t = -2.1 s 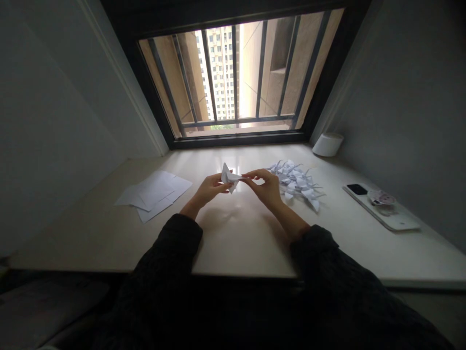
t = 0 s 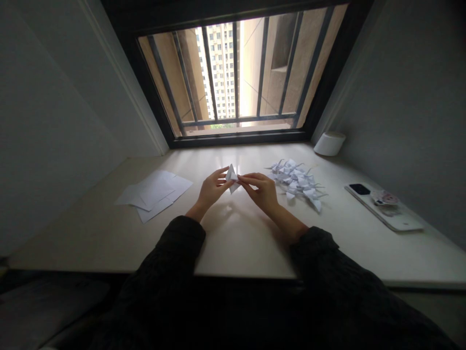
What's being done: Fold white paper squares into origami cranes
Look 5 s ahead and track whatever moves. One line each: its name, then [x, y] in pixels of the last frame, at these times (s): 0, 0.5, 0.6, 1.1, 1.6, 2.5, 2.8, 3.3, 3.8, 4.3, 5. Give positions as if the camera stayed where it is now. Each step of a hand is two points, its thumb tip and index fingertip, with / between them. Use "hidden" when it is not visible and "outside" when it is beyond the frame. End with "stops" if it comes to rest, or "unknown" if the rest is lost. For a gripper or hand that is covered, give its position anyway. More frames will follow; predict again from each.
left hand: [235, 182]/[231, 168] [231, 179]/[231, 170] [230, 179]/[230, 170] [235, 184]/[233, 169] [236, 181]/[237, 174] [239, 186]/[241, 180] [241, 186]/[231, 163] [236, 180]/[238, 176] [235, 180]/[237, 174] [235, 180]/[237, 175] [237, 183]/[236, 171]
right hand: [241, 183]/[236, 178] [240, 181]/[238, 167] [241, 178]/[240, 167] [237, 184]/[237, 174] [239, 183]/[239, 176] [241, 181]/[241, 176] [243, 179]/[243, 173] [241, 181]/[240, 171] [238, 184]/[234, 175] [239, 184]/[236, 175] [241, 185]/[238, 177]

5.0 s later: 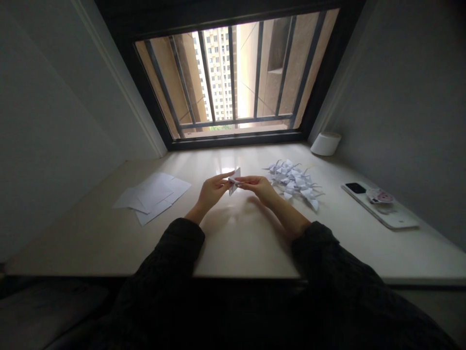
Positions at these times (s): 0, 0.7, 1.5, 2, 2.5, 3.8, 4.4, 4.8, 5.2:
left hand: [235, 184]/[234, 172] [235, 184]/[231, 174] [236, 182]/[236, 183] [232, 181]/[234, 182] [231, 178]/[234, 181] [224, 175]/[227, 176] [228, 172]/[230, 172] [217, 166]/[221, 167] [239, 175]/[240, 178]
right hand: [238, 186]/[235, 179] [239, 181]/[239, 178] [238, 181]/[236, 179] [236, 183]/[236, 189] [233, 186]/[237, 194] [229, 189]/[231, 195] [231, 185]/[240, 196] [233, 184]/[237, 194] [239, 178]/[243, 191]

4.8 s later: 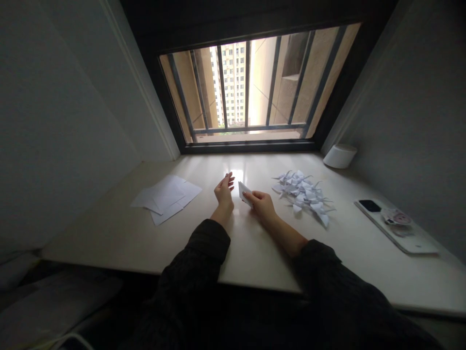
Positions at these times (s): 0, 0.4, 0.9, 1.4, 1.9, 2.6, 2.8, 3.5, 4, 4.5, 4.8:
partly folded white paper crane: [245, 193] [250, 186] [244, 185] [240, 184] [238, 185] [246, 186] [249, 189] [250, 191] [255, 183] [250, 180] [249, 180]
left hand: [229, 173]/[232, 174] [250, 185]/[251, 187] [244, 179]/[247, 184] [238, 177]/[241, 181] [237, 176]/[240, 181] [247, 181]/[245, 180] [253, 186]/[249, 179] [256, 193]/[254, 183] [255, 187]/[248, 178] [246, 185]/[241, 179] [244, 184]/[240, 178]
right hand: [244, 192]/[247, 202] [250, 187]/[253, 199] [245, 192]/[243, 198] [240, 196]/[239, 199] [239, 197]/[240, 203] [251, 186]/[255, 186] [253, 186]/[261, 184] [258, 182]/[259, 179] [266, 176]/[267, 173] [259, 179]/[266, 169] [253, 188]/[262, 167]

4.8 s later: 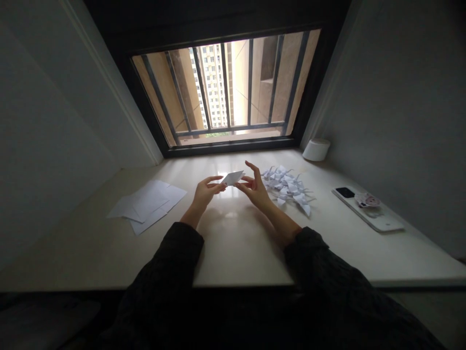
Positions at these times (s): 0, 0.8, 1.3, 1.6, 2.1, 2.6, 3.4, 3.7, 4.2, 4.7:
left hand: [227, 183]/[224, 177] [230, 185]/[229, 175] [232, 186]/[231, 180] [232, 187]/[231, 180] [231, 187]/[230, 180] [232, 188]/[231, 181] [231, 187]/[231, 183] [231, 189]/[230, 184] [231, 186]/[229, 182] [228, 185]/[227, 181]
right hand: [235, 186]/[244, 165] [236, 188]/[233, 176] [235, 189]/[232, 176] [235, 188]/[233, 177] [235, 190]/[233, 176] [235, 191]/[233, 177] [235, 188]/[233, 182] [235, 188]/[233, 184] [237, 184]/[236, 182] [237, 184]/[237, 180]

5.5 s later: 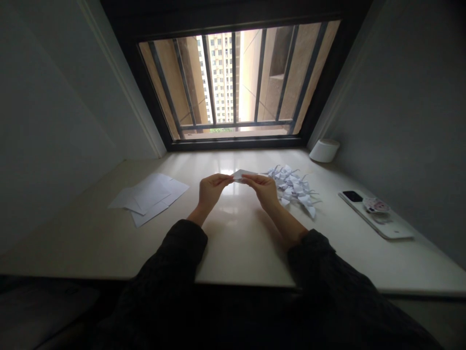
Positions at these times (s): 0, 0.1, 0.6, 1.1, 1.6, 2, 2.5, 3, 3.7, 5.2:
left hand: [234, 181]/[232, 177] [234, 181]/[232, 178] [236, 180]/[233, 176] [237, 180]/[234, 175] [238, 181]/[235, 175] [240, 182]/[232, 171] [240, 182]/[235, 172] [238, 183]/[233, 168] [240, 183]/[241, 186] [235, 180]/[235, 180]

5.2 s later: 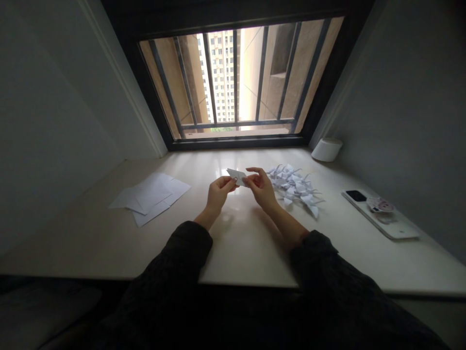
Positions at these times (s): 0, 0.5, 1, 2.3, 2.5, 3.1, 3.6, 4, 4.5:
left hand: [237, 179]/[236, 179] [242, 185]/[241, 177] [239, 183]/[238, 174] [239, 181]/[237, 178] [238, 180]/[236, 178] [235, 178]/[234, 175] [235, 179]/[234, 175] [234, 178]/[233, 175] [236, 178]/[227, 180]

